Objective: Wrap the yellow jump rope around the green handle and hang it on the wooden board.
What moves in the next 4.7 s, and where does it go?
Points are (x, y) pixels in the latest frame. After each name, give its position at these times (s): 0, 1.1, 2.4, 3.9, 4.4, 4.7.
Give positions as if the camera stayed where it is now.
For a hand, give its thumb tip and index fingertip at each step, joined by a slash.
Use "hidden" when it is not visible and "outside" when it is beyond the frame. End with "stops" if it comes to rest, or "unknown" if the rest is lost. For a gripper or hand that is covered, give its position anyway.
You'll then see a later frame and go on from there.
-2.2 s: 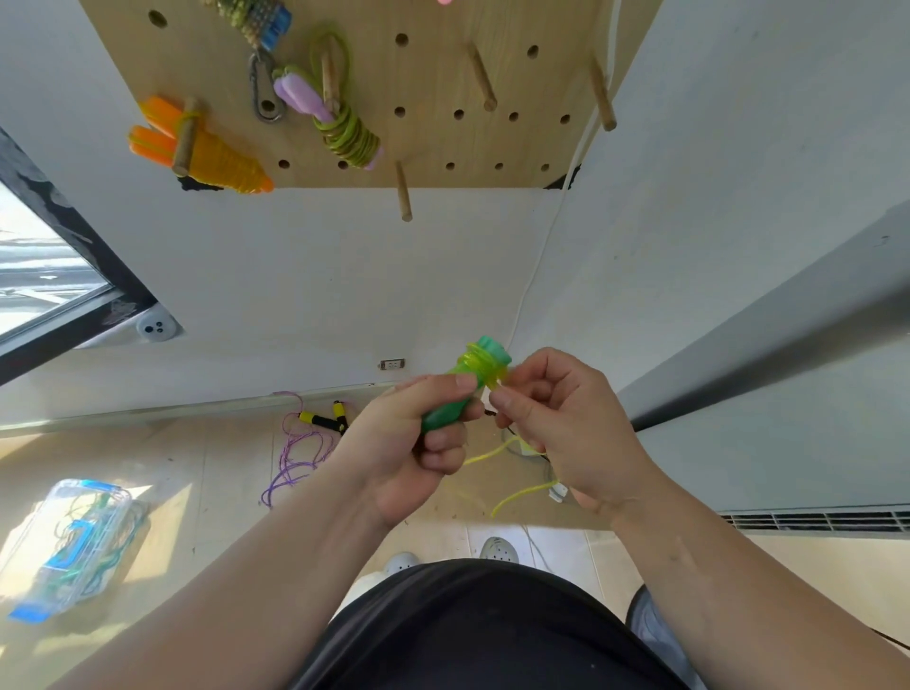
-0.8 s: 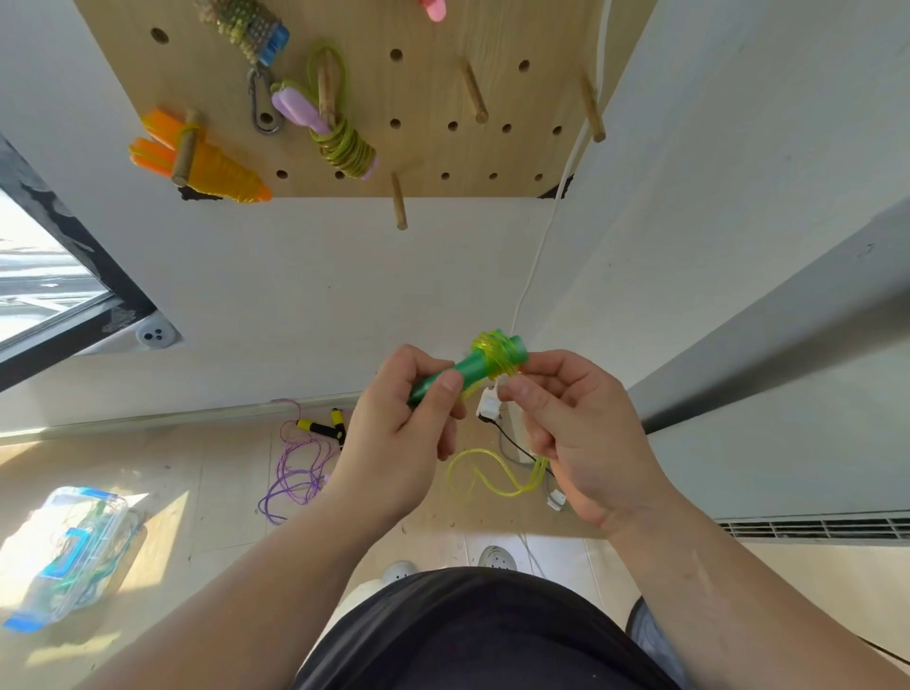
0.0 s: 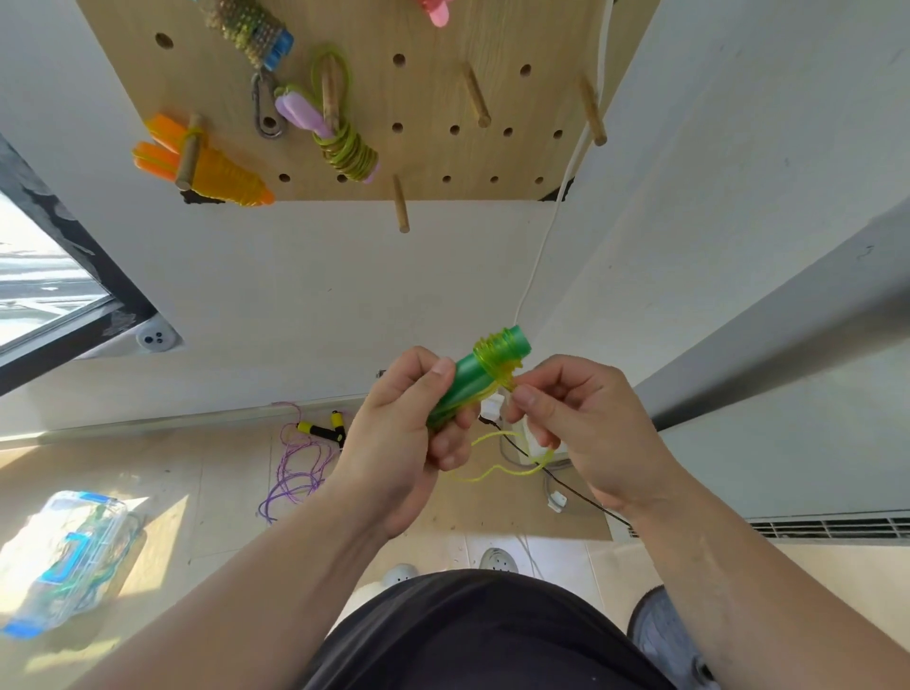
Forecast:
yellow jump rope with green handles: (478, 374) (468, 429) (508, 429) (481, 384) (486, 455) (456, 423)
left hand: (446, 367)/(442, 395) (459, 408)/(442, 425) (488, 390)/(460, 411) (451, 362)/(448, 390) (473, 420)/(459, 442) (435, 393)/(432, 421)
right hand: (509, 392)/(512, 397) (470, 401)/(477, 412) (523, 441)/(536, 457) (508, 427)/(498, 431) (483, 421)/(486, 428) (477, 418)/(455, 422)

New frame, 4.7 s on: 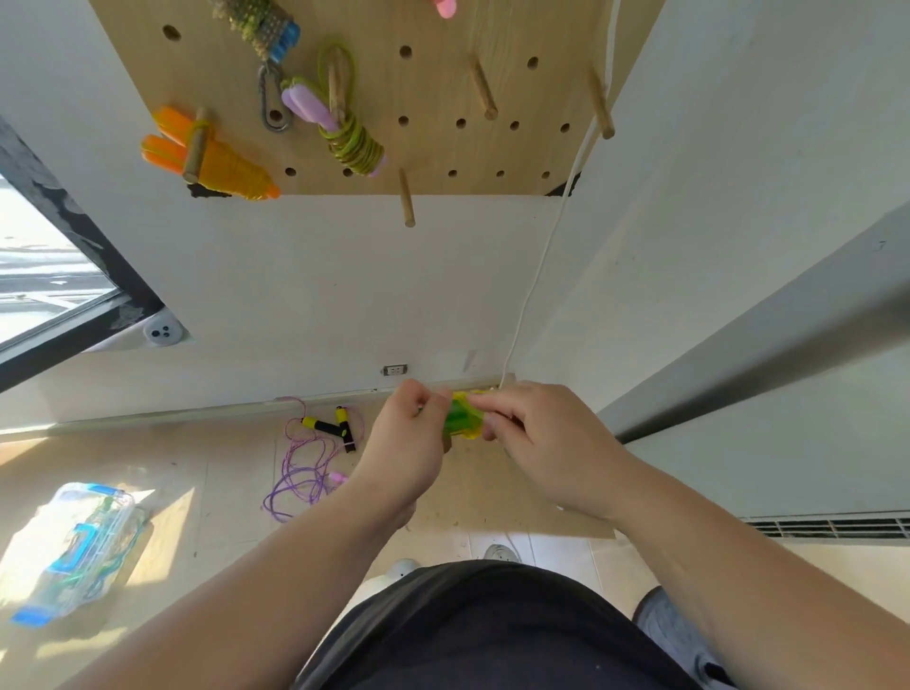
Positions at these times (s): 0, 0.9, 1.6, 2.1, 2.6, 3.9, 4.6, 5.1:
yellow jump rope with green handles: (461, 417) (508, 447) (479, 459) (458, 435) (460, 391) (433, 453) (434, 455) (446, 443)
left hand: (440, 387)/(437, 415) (484, 407)/(465, 432) (459, 429)/(445, 446) (451, 408)/(453, 422) (457, 392)/(461, 390) (468, 446)/(471, 449) (465, 461)/(465, 462) (475, 384)/(457, 425)
right hand: (482, 411)/(460, 415) (520, 454)/(517, 460) (468, 421)/(482, 426) (456, 418)/(453, 415) (471, 375)/(463, 357) (464, 418)/(474, 402) (467, 420)/(478, 417) (463, 404)/(467, 408)

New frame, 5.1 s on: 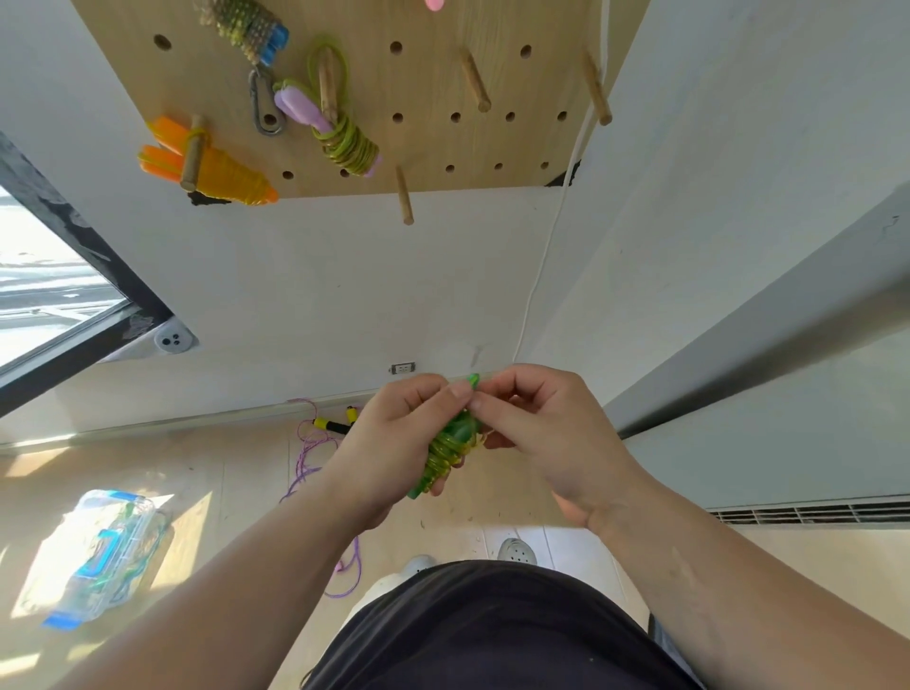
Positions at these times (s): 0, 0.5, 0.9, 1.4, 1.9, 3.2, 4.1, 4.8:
yellow jump rope with green handles: (449, 441) (467, 429) (468, 424) (453, 395) (471, 357) (427, 288) (403, 232) (398, 198)
left hand: (476, 381)/(460, 422) (464, 365)/(441, 395) (485, 356)/(471, 389) (503, 392)/(456, 386) (484, 336)/(491, 329) (410, 266)/(405, 257) (393, 230)/(385, 223) (390, 191)/(378, 206)
right hand: (465, 401)/(469, 405) (465, 411)/(473, 406) (455, 404)/(479, 400) (479, 356)/(472, 396) (507, 343)/(499, 344) (445, 263)/(446, 259) (411, 202)/(409, 193) (414, 184)/(404, 176)

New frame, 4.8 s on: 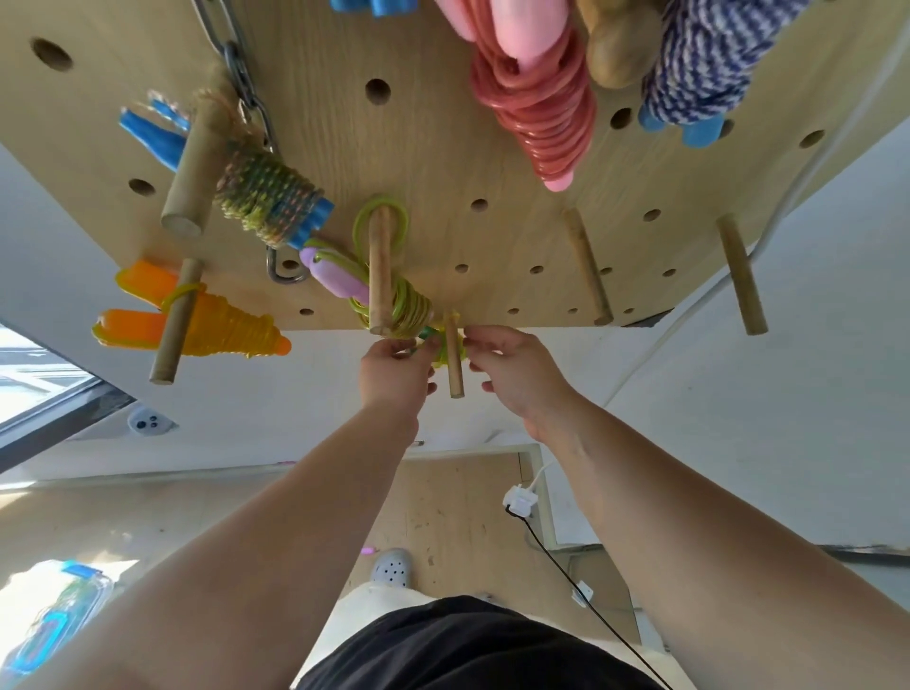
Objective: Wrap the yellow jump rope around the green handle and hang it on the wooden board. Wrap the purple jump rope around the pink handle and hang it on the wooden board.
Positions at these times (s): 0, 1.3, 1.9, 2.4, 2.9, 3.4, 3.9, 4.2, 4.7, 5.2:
purple jump rope with pink handles: (368, 551) (368, 551) (368, 551) (368, 551) (296, 620) (276, 631) outside outside outside outside
left hand: (434, 334)/(416, 341) outside (200, 669)/(191, 674) (277, 624)/(270, 623) (299, 632)/(298, 635) (278, 622)/(280, 623) (227, 675)/(231, 675) (251, 666)/(247, 673) outside outside/(512, 661)
right hand: (469, 341)/(458, 330) (324, 660)/(333, 651) (276, 637)/(286, 630) (310, 620)/(316, 616) (303, 643)/(301, 642) (283, 625)/(272, 623) (231, 688)/(234, 646) (351, 651)/(342, 621) (550, 612)/(535, 621) (566, 664)/(550, 629)

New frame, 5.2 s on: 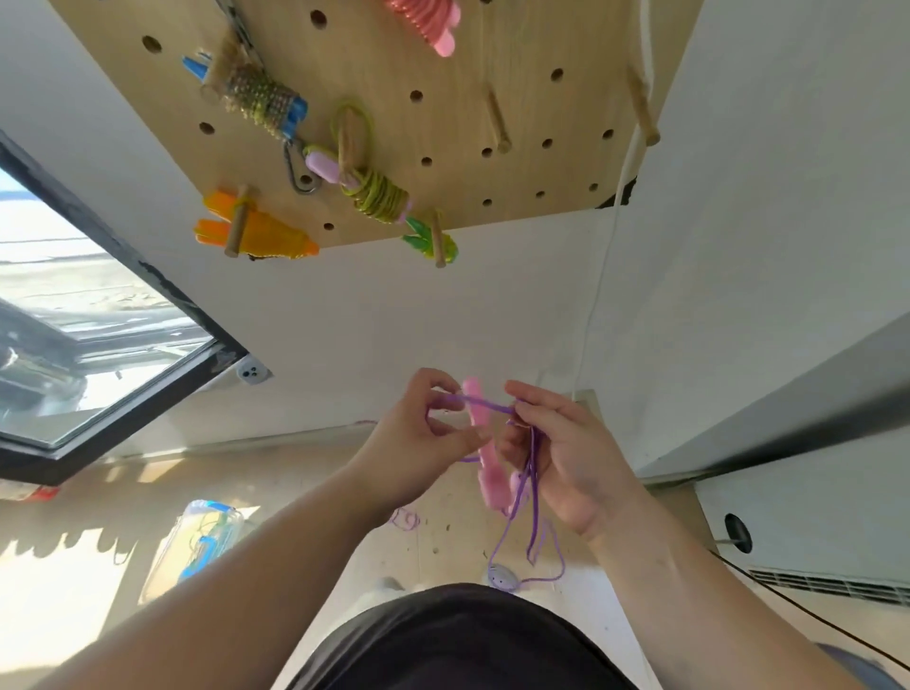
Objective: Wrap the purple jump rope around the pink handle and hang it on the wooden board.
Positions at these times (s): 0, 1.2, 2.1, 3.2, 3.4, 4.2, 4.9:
purple jump rope with pink handles: (498, 455) (531, 488) (443, 421) (396, 486) (367, 496) (329, 506) (246, 510)
left hand: (488, 428)/(464, 397) (556, 504)/(543, 442) (452, 434)/(443, 443) (406, 504)/(407, 468) (372, 530)/(388, 499) (326, 566)/(345, 497) (233, 525)/(268, 491)
right hand: (513, 409)/(500, 388) (525, 395)/(521, 385) (594, 403)/(588, 425) (421, 402)/(383, 421) (424, 409)/(376, 422) (362, 505)/(341, 540) (252, 552)/(250, 610)

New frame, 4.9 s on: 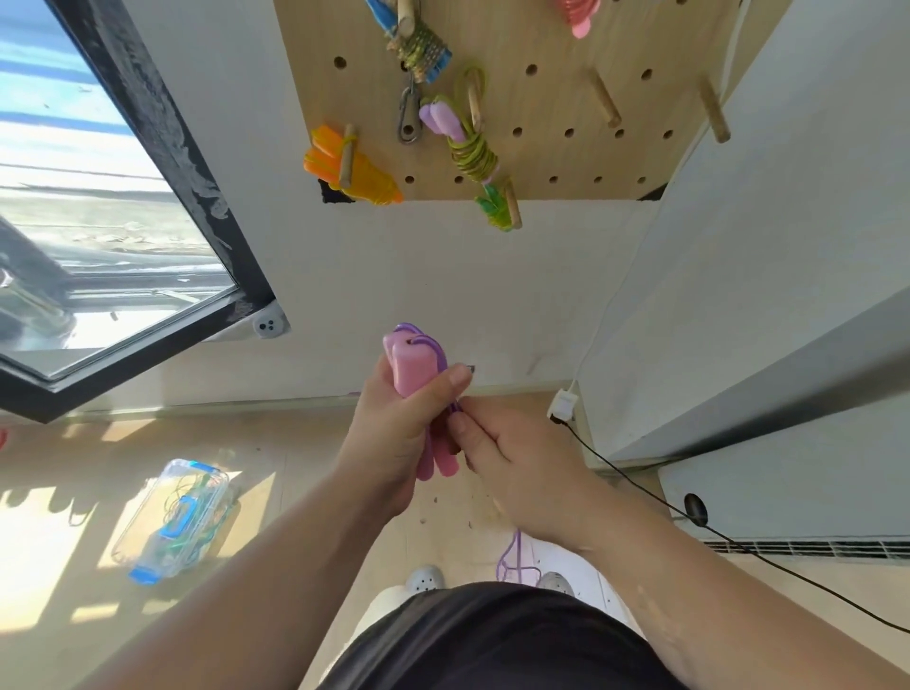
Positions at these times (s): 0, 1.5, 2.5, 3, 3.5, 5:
purple jump rope with pink handles: (422, 387) (458, 403) (722, 464) (796, 472) (759, 485) (808, 403)
left hand: (469, 373)/(444, 372) (473, 387)/(409, 344) (675, 476)/(698, 470) (798, 515)/(804, 504) (703, 479)/(715, 479) (762, 452)/(772, 436)
right hand: (452, 410)/(451, 456) (500, 423)/(496, 443) (762, 474)/(734, 426) (826, 484)/(814, 503) (790, 439)/(814, 447) (865, 440)/(878, 454)

